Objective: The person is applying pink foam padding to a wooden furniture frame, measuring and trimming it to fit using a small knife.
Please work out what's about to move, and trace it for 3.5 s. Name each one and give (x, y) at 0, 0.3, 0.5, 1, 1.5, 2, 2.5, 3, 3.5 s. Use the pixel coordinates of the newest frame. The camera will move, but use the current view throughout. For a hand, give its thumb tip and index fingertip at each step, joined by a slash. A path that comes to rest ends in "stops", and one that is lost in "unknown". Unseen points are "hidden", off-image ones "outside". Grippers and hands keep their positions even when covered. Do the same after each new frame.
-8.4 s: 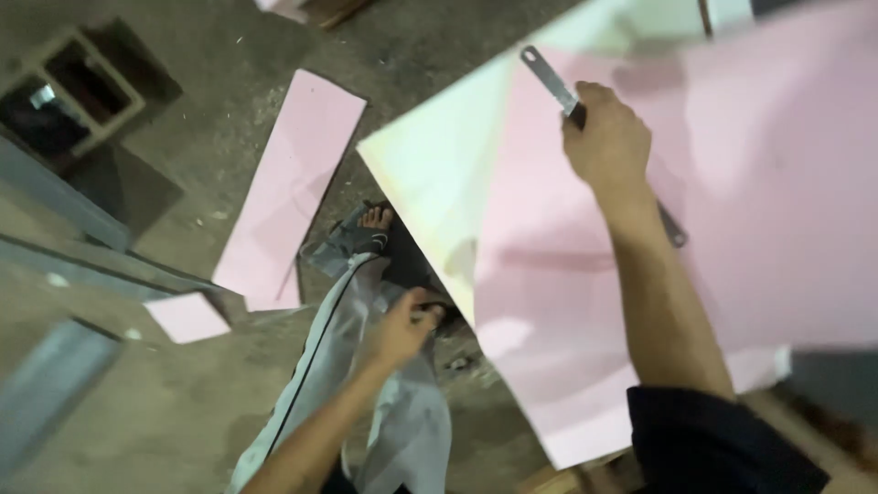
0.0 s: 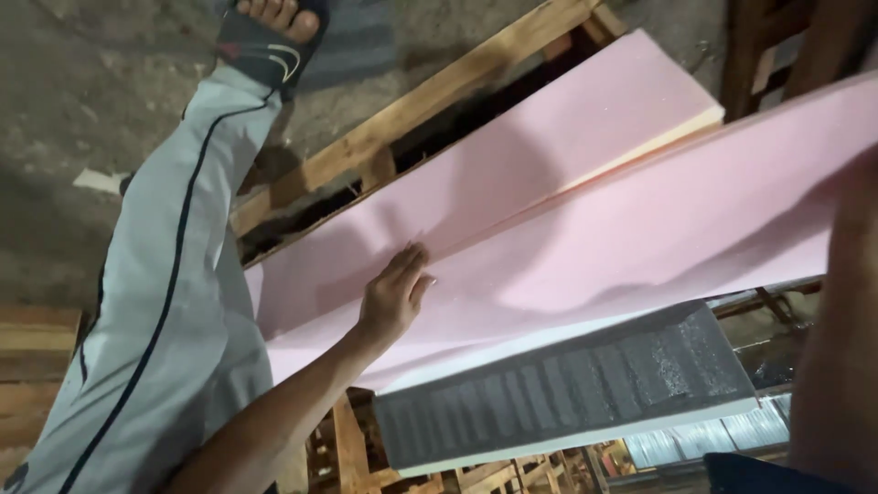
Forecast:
large pink foam sheet: (604, 247) (626, 243) (633, 247) (640, 241) (659, 248) (663, 235) (666, 246) (661, 265) (623, 253)
flat metal knife with black grip: hidden outside outside outside outside outside outside (852, 149) (625, 302)
left hand: (432, 279)/(424, 254) (448, 297)/(429, 249) (452, 282)/(444, 243) (504, 284)/(481, 228) (566, 235)/(566, 189) (571, 226)/(570, 178) (629, 196)/(625, 153) (658, 188)/(654, 122) (678, 124)/(674, 63)

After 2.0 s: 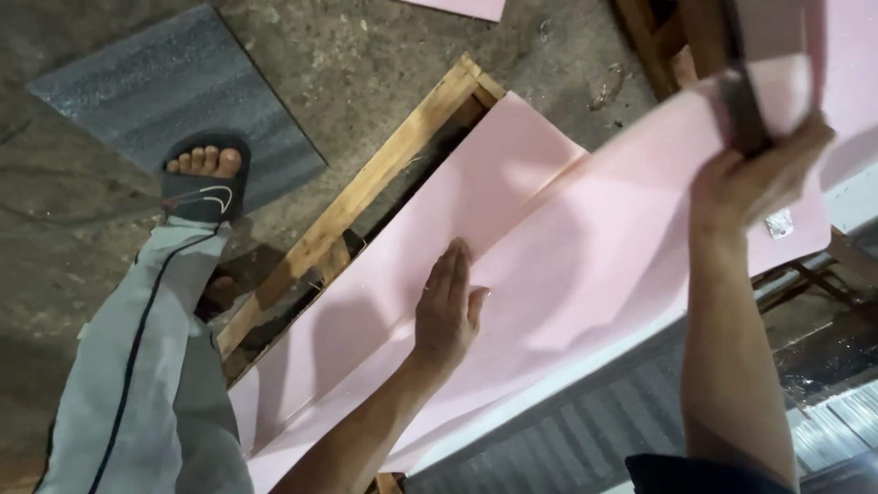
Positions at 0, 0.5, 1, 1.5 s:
large pink foam sheet: (569, 281) (579, 289) (578, 309) (567, 295)
flat metal knife with black grip: (752, 141) (771, 170) (719, 161) (549, 356)
left hand: (487, 290)/(466, 249) (530, 251)/(511, 214) (551, 238)/(519, 185) (563, 172)/(539, 123)
right hand: (789, 153)/(821, 121) (776, 149)/(821, 146) (726, 131)/(770, 107) (562, 338)/(572, 312)

